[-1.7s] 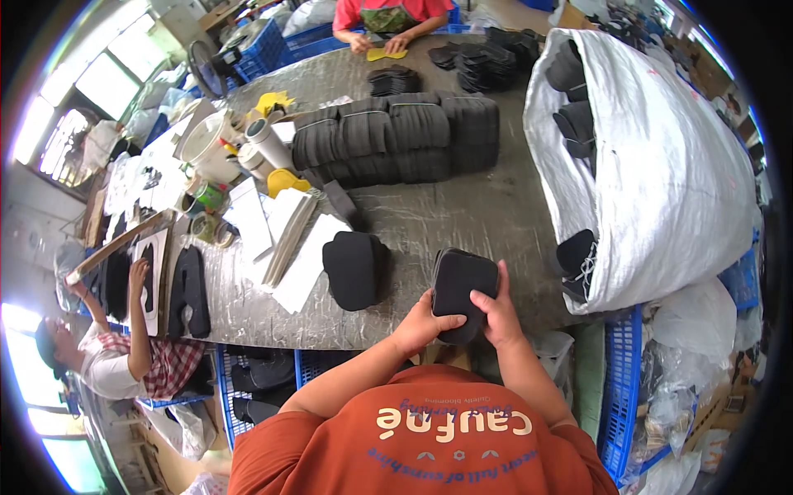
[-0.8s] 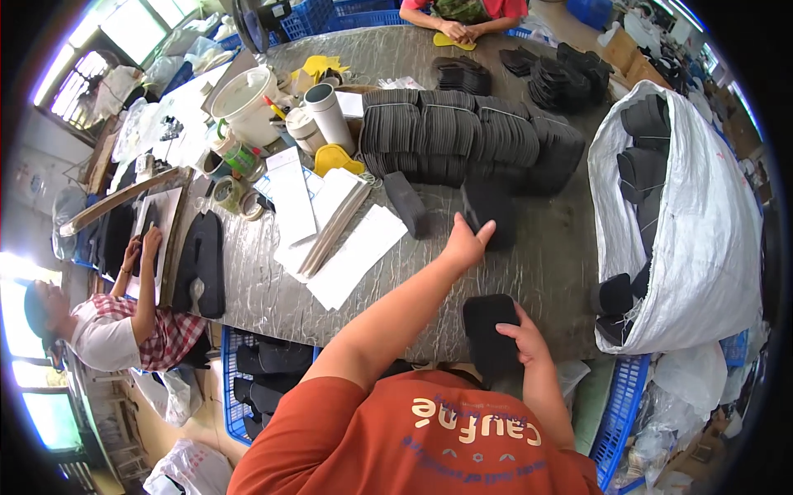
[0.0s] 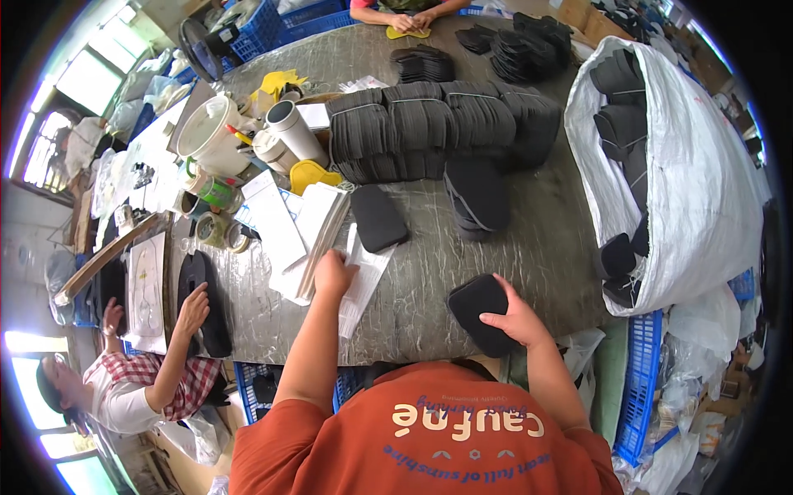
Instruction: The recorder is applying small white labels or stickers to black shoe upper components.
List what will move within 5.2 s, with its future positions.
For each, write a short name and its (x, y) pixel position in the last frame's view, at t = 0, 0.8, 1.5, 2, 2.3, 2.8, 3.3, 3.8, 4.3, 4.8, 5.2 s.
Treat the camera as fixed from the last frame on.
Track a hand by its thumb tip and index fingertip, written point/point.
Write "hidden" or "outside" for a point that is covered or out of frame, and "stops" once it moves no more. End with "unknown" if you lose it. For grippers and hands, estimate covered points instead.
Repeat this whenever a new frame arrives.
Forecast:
white label sheet: (351, 297) (431, 326) (439, 353) (438, 344) (434, 340) (402, 344) (401, 343) (399, 341) (402, 341) (449, 350) (458, 362)
black fabric shoe piece: (486, 312) (483, 306) (483, 306) (483, 306) (483, 306) (483, 306) (483, 306) (483, 315) (532, 292) stops
small white label: hidden hidden hidden hidden (465, 334) (477, 307) (477, 306) (476, 303) (529, 271) stops
left hand: (347, 265)/(334, 258) (409, 315)/(408, 310) (442, 321)/(437, 329) (434, 317)/(426, 322) (426, 316)/(417, 321) (460, 354)/(456, 345) (461, 352)/(459, 343) (459, 351)/(458, 342) (456, 350)/(454, 345) (456, 331)/(449, 337) (461, 349)/(452, 343)
right hand: (481, 319)/(493, 277) (446, 313)/(454, 301) (467, 344)/(473, 340) (463, 340)/(461, 326) (476, 327)/(481, 326) (485, 301)/(486, 301) (486, 300)/(488, 298) (488, 296)/(499, 283) (538, 262)/(546, 261) (465, 340)/(469, 330) (490, 303)/(495, 302)

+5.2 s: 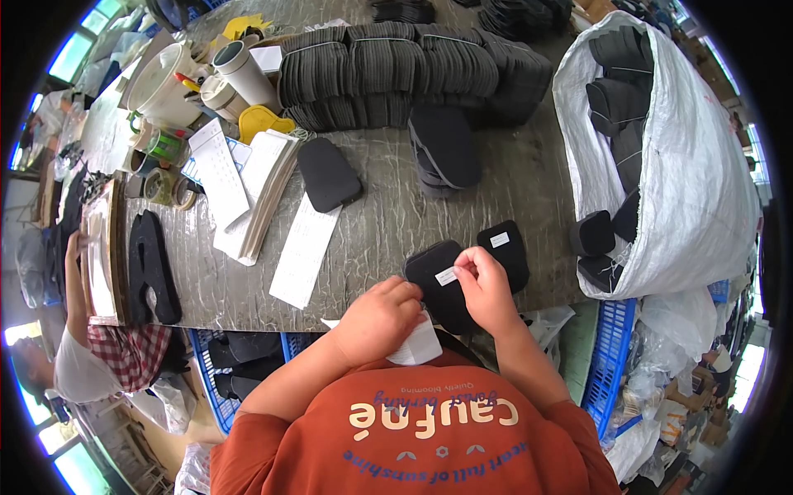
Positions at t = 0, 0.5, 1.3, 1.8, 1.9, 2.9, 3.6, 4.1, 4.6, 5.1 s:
white label sheet: (411, 340) (411, 340) (411, 339) (420, 316) (411, 319) (424, 340) (427, 339) (423, 339) (420, 321) (419, 327)
black fabric shoe piece: (444, 287) (444, 287) (447, 288) (505, 259) (505, 259) (505, 259) (505, 259) hidden hidden hidden
black fabric shoe piece: hidden hidden hidden (442, 278) (442, 278) (442, 278) (441, 288) (487, 271) (505, 259) (505, 259)
small white label: (446, 276) (436, 272) (438, 268) (502, 245) (502, 245) (502, 245) (502, 245) hidden hidden hidden
small white label: hidden hidden hidden hidden hidden (435, 271) (436, 268) (486, 245) (502, 243) (502, 243)
left hand: (417, 319)/(408, 313) (418, 321)/(412, 309) (411, 318)/(408, 312) (409, 293)/(408, 291) (409, 289)/(409, 293) (416, 319)/(414, 308) (416, 320)/(418, 308) (411, 320)/(410, 314) (415, 300)/(416, 304) (411, 310)/(413, 310)
right hand: (453, 271)/(458, 269) (443, 266)/(446, 265) (452, 255)/(464, 257) (441, 288)/(451, 276) (426, 301)/(433, 292) (444, 265)/(447, 263) (445, 261)/(461, 247) (499, 236)/(506, 237) (427, 306)/(436, 297) (427, 316)/(435, 308)

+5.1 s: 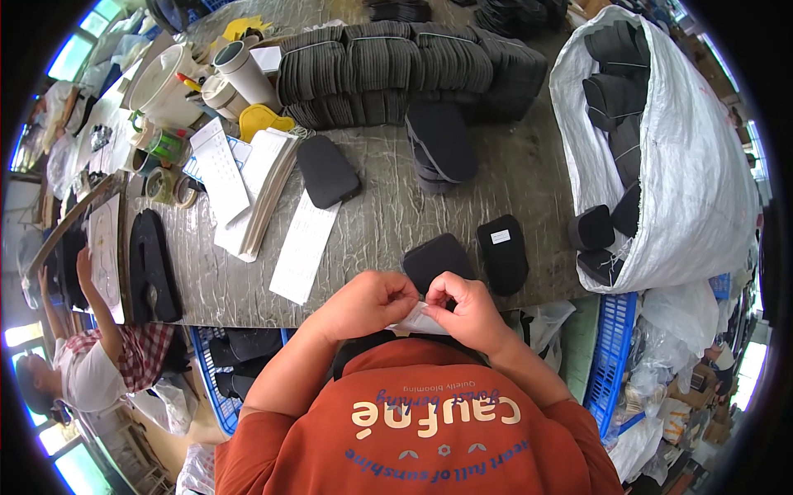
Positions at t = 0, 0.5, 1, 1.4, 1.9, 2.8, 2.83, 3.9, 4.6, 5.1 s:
white label sheet: (418, 321) (417, 320) (422, 337) (423, 336) (423, 335) (422, 287) (422, 288) (392, 323) (397, 338) (399, 337)
black fabric shoe piece: (439, 262) (439, 262) (439, 262) (439, 262) (441, 277) (505, 252) stops
small white label: hidden hidden (436, 267) (435, 265) (434, 262) (500, 239) stops
small white label: hidden hidden hidden hidden hidden hidden hidden (444, 267) (444, 278) (442, 285)
left hand: (409, 304)/(411, 304) (416, 297)/(418, 305) (417, 313)/(419, 303) (418, 312)/(420, 300) (417, 312)/(419, 299) (415, 282)/(417, 249) (414, 287)/(417, 248) (395, 295)/(385, 289) (415, 313)/(412, 300) (416, 313)/(413, 300)
right hand: (425, 309)/(433, 302) (428, 312)/(428, 308) (446, 261)/(449, 261) (442, 260)/(445, 260) (444, 255)/(459, 240) (442, 282)/(439, 269) (444, 281)/(439, 268) (450, 266)/(453, 267) (448, 266)/(451, 267) (445, 268)/(447, 273)

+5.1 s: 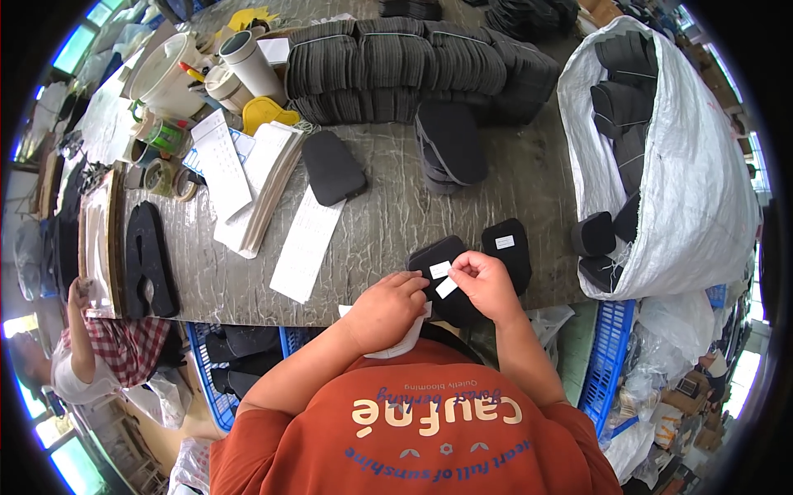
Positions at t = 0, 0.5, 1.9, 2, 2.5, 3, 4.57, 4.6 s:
white label sheet: (401, 338) (402, 337) (403, 341) (404, 338) (404, 319) (398, 317) (348, 305) (348, 305)
black fabric shoe piece: (445, 281) (445, 281) (445, 281) (445, 281) (445, 277) (491, 261) (511, 255) (511, 255)
small white label: (440, 270) (439, 268) (439, 263) (440, 263) (437, 260) (497, 240) (507, 239) (507, 239)
small white label: (446, 287) (446, 287) (444, 274) (446, 278) (471, 228) (532, 235) (438, 264) (438, 264)
left hand: (419, 315)/(417, 301) (421, 314)/(418, 301) (426, 312)/(421, 299) (430, 308)/(424, 297) (422, 292)/(418, 287) (414, 291)/(410, 287) (412, 316)/(412, 303) (413, 316)/(413, 303)
right hand: (449, 270)/(451, 275) (446, 271)/(449, 275) (449, 261)/(456, 266) (451, 262)/(456, 265) (457, 259)/(474, 226) (510, 253)/(549, 231) (448, 260)/(462, 235) (448, 260)/(462, 235)

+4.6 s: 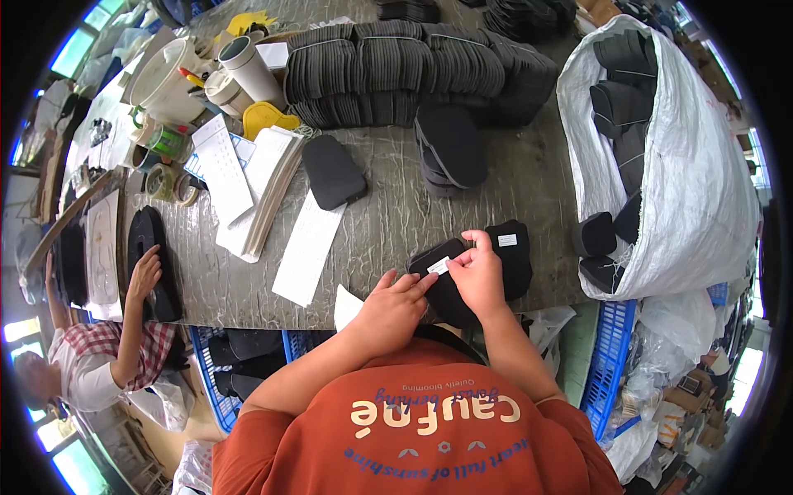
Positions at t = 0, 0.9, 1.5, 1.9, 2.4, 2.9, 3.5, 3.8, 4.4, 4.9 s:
white label sheet: (349, 308) (396, 333) (351, 303) (350, 297) (349, 295) (345, 297) (418, 317) (397, 326) (353, 301) (353, 302)
black fabric shoe piece: (444, 285) (507, 260) (510, 257) (510, 257) (510, 257) (510, 257) hidden hidden hidden hidden
black fabric shoe piece: hidden (445, 280) (445, 280) (445, 280) (445, 280) (445, 281) (509, 257) stops
small white label: (439, 266) (508, 242) (506, 242) (506, 242) (506, 242) (506, 242) hidden hidden hidden hidden
small white label: hidden hidden (443, 270) (439, 268) (439, 265) (439, 265) (506, 242) stops
small white label: hidden hidden hidden hidden hidden hidden (435, 288) (442, 265) stops
left hand: (413, 318)/(414, 305) (412, 309)/(410, 303) (413, 303)/(405, 299) (420, 315)/(415, 306) (420, 314)/(417, 302) (410, 315)/(415, 308) (424, 292)/(413, 291) (415, 303)/(398, 302) (425, 313)/(416, 303) (423, 310)/(416, 300)
right hand: (448, 262)/(461, 237) (521, 236)/(530, 231) (451, 268)/(456, 269) (446, 261)/(450, 262) (446, 260)/(456, 252) (454, 251)/(464, 251) (441, 285)/(444, 284) (453, 261)/(457, 261) (445, 259)/(450, 260) (448, 257)/(463, 246)

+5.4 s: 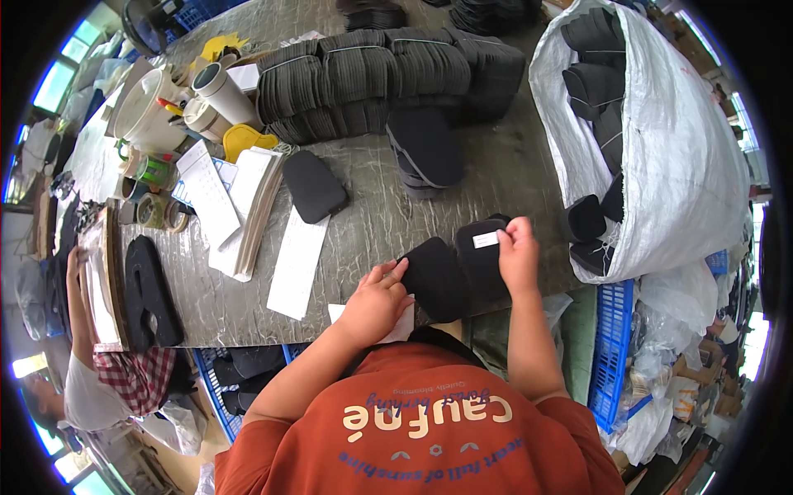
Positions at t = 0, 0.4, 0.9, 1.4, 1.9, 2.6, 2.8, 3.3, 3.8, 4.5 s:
white label sheet: (392, 327) (405, 294) (384, 304) (396, 327) (354, 303) (403, 327) (406, 323) (397, 323) (401, 326) (403, 328)
black fabric shoe piece: (434, 278) (434, 278) (434, 278) (434, 278) (434, 278) (430, 280) (486, 260) (495, 254) stops
small white label: hidden hidden hidden (424, 267) (422, 265) (429, 263) (488, 242) stops
left hand: (406, 303)/(396, 296) (400, 274)/(391, 272) (382, 277)/(369, 281) (408, 317)/(403, 307) (411, 315)/(405, 303) (406, 316)/(403, 306) (406, 307)/(403, 299) (400, 300)/(393, 296) (408, 313)/(402, 304) (409, 317)/(403, 307)
right hand: (493, 234)/(504, 233) (409, 302)/(416, 283) (420, 288)/(424, 286) (431, 263)/(432, 263) (431, 262)/(432, 261) (447, 253)/(457, 254) (495, 237)/(505, 236) (432, 269)/(438, 267) (429, 262)/(433, 261) (434, 251)/(444, 247)

